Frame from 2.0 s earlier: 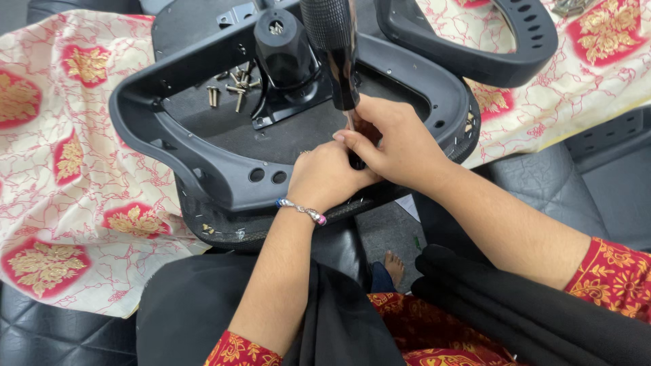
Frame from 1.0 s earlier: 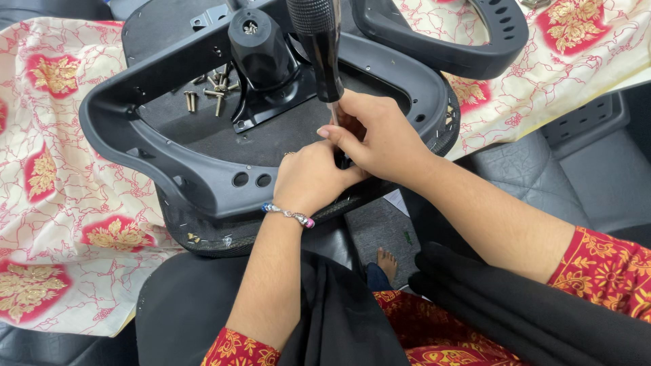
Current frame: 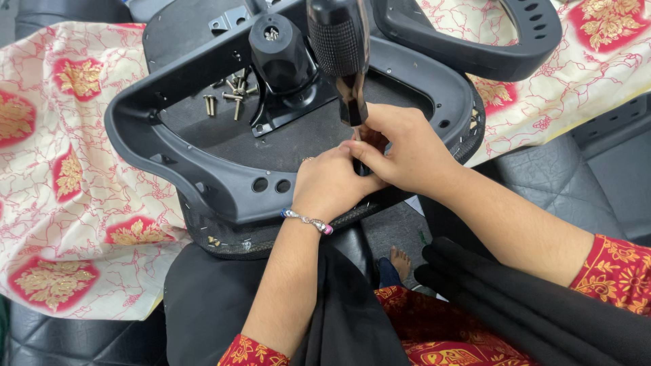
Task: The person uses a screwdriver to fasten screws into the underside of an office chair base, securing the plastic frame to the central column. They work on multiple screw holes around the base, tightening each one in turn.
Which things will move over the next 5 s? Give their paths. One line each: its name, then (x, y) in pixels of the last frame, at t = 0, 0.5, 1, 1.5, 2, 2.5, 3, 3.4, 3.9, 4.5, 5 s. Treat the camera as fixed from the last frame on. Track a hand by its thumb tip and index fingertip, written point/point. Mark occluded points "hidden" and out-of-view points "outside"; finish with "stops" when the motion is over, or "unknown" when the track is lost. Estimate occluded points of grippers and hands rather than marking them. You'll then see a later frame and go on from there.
black-handled screwdriver: (347, 79) (346, 65) (315, 76) (341, 86) (343, 77) (323, 60) (334, 53) (339, 59) (334, 87) (332, 80) (292, 106)
left hand: (394, 173)/(362, 158) (393, 175)/(361, 159) (398, 179)/(363, 165) (398, 177)/(367, 151) (386, 172)/(363, 165) (370, 151)/(357, 172) (368, 148)/(360, 163) (390, 161)/(357, 172) (395, 185)/(365, 149) (407, 194)/(348, 151) (370, 174)/(366, 145)
right hand: (348, 147)/(364, 139) (349, 143)/(362, 133) (352, 147)/(354, 136) (351, 157)/(355, 143) (344, 152)/(361, 143) (337, 136)/(337, 128) (360, 86)/(329, 68) (344, 106)/(333, 107) (314, 124)/(327, 93) (346, 100)/(318, 110) (297, 138)/(308, 121)

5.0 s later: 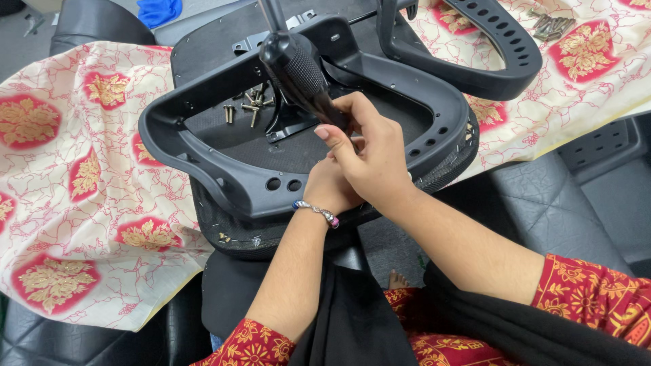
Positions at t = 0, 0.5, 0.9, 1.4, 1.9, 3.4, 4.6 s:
black-handled screwdriver: (315, 99) (312, 103) (321, 82) (322, 95) (330, 98) (342, 77) (316, 95)
left hand: (377, 175)/(373, 150) (393, 168)/(385, 144) (411, 173)/(362, 158) (386, 169)/(382, 144) (414, 176)/(365, 160) (416, 178)/(365, 174) (395, 178)/(368, 159)
right hand: (318, 126)/(328, 114) (313, 132)/(327, 112) (329, 111)/(318, 116) (313, 121)/(335, 112) (315, 154)/(322, 157) (330, 120)/(335, 117) (337, 128)/(332, 116)

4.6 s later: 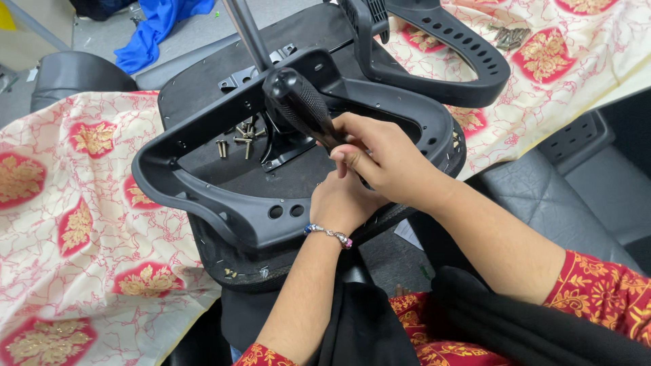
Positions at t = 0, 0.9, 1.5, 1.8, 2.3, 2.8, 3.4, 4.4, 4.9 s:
black-handled screwdriver: (315, 122) (351, 96) (327, 92) (361, 106) (354, 99) (326, 103) (347, 105) (327, 113) (361, 109)
left hand: (392, 192)/(364, 177) (407, 187)/(360, 188) (408, 187)/(354, 172) (384, 179)/(371, 177) (410, 189)/(364, 194) (406, 193)/(360, 195) (401, 191)/(364, 192) (410, 189)/(366, 178) (391, 184)/(370, 187)
right hand: (337, 151)/(331, 140) (339, 137)/(327, 101) (331, 118)/(323, 125) (344, 133)/(351, 126) (324, 136)/(346, 132) (299, 124)/(338, 140) (314, 124)/(339, 144) (324, 149)/(340, 156) (337, 130)/(348, 137)

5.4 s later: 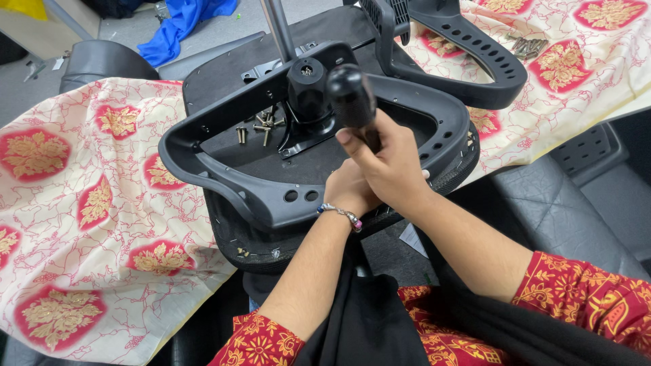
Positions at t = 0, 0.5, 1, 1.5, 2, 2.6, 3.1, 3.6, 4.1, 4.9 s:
black-handled screwdriver: (358, 114) (452, 100) (441, 93) (436, 96) (412, 89) (346, 86) (358, 87) (344, 94) (367, 87) (389, 91)
black plastic armrest frame: (270, 196) (265, 196) (266, 197) (264, 199) (264, 199) (255, 205) (254, 207) (254, 208) (256, 206) (266, 201)
left hand: (409, 176)/(386, 181) (382, 161)/(380, 163) (377, 161)/(377, 158) (377, 159)/(376, 165) (374, 155)/(375, 165) (384, 181)/(384, 160) (387, 188)/(377, 149) (387, 187)/(378, 165) (387, 188)/(377, 165) (399, 191)/(376, 176)
right hand: (341, 135)/(348, 132) (421, 103)/(413, 101) (410, 102)/(404, 113) (401, 104)/(398, 117) (380, 104)/(382, 117) (352, 115)/(336, 109) (352, 124)/(349, 91) (346, 132)/(332, 122) (373, 123)/(354, 126) (363, 118)/(377, 107)

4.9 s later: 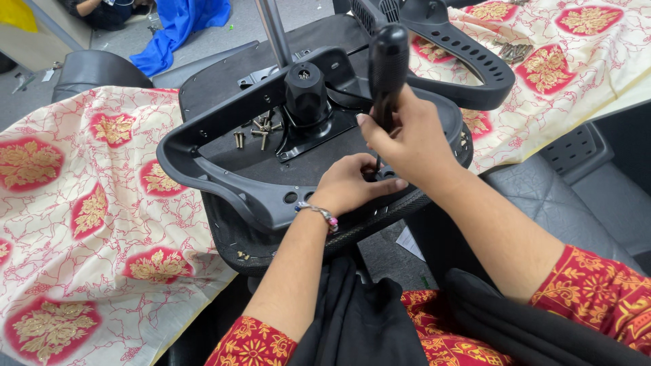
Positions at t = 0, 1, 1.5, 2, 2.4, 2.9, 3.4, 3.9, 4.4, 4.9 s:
black-handled screwdriver: (387, 91) (382, 90) (400, 51) (379, 114) (372, 99) (370, 103) (386, 100) (394, 102) (400, 104) (438, 87)
black plastic armrest frame: (270, 198) (281, 193) (286, 192) (295, 191) (290, 195) (286, 198) (304, 174) stops
left hand: (396, 190)/(373, 177) (401, 182)/(373, 179) (407, 178)/(372, 181) (380, 170)/(376, 171) (377, 169)/(377, 170) (371, 164)/(370, 164) (321, 105)/(314, 99) (316, 72)/(313, 69) (312, 75)/(311, 72) (329, 67)/(322, 70)
right hand: (362, 118)/(375, 107) (363, 119)/(389, 110) (378, 57)/(391, 58) (349, 109)/(375, 94) (340, 97)/(361, 75) (338, 99)/(358, 84) (357, 97)/(375, 79) (362, 97)/(381, 81) (367, 96)/(386, 81) (408, 76)/(424, 75)

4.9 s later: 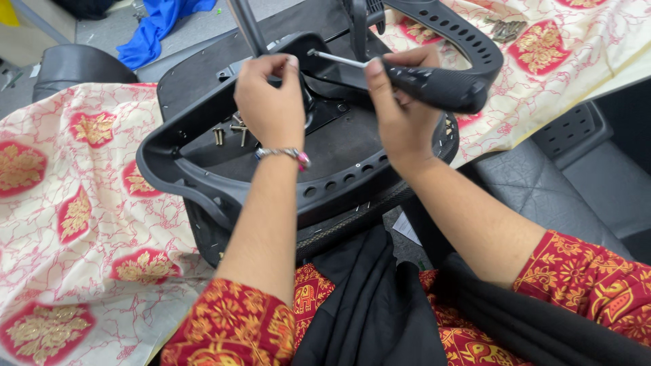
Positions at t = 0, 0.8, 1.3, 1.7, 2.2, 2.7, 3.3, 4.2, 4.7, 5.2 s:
black-handled screwdriver: (407, 79) (439, 70) (424, 76) (430, 90) (430, 97) (424, 87) (421, 88) (416, 93) stops
black plastic armrest frame: (234, 193) (234, 193) (234, 193) (278, 186) (277, 183) (284, 176) (282, 178) (245, 179) (216, 178) (212, 186)
left hand: (294, 60)/(288, 63) (420, 92)/(412, 91) (414, 108)/(408, 106) (419, 117)/(420, 117) (418, 125)/(420, 121) (420, 119)/(417, 118) (416, 125)/(419, 120) (415, 126)/(417, 121) (416, 129)/(418, 124) (416, 129)/(417, 128)
right hand: (374, 68)/(392, 66) (423, 90)/(432, 87) (421, 99)/(433, 89) (424, 109)/(435, 98) (428, 117)/(433, 98) (426, 112)/(432, 103) (426, 115)/(428, 108) (418, 118)/(428, 112) (416, 122)/(425, 114) (412, 120)/(419, 116)

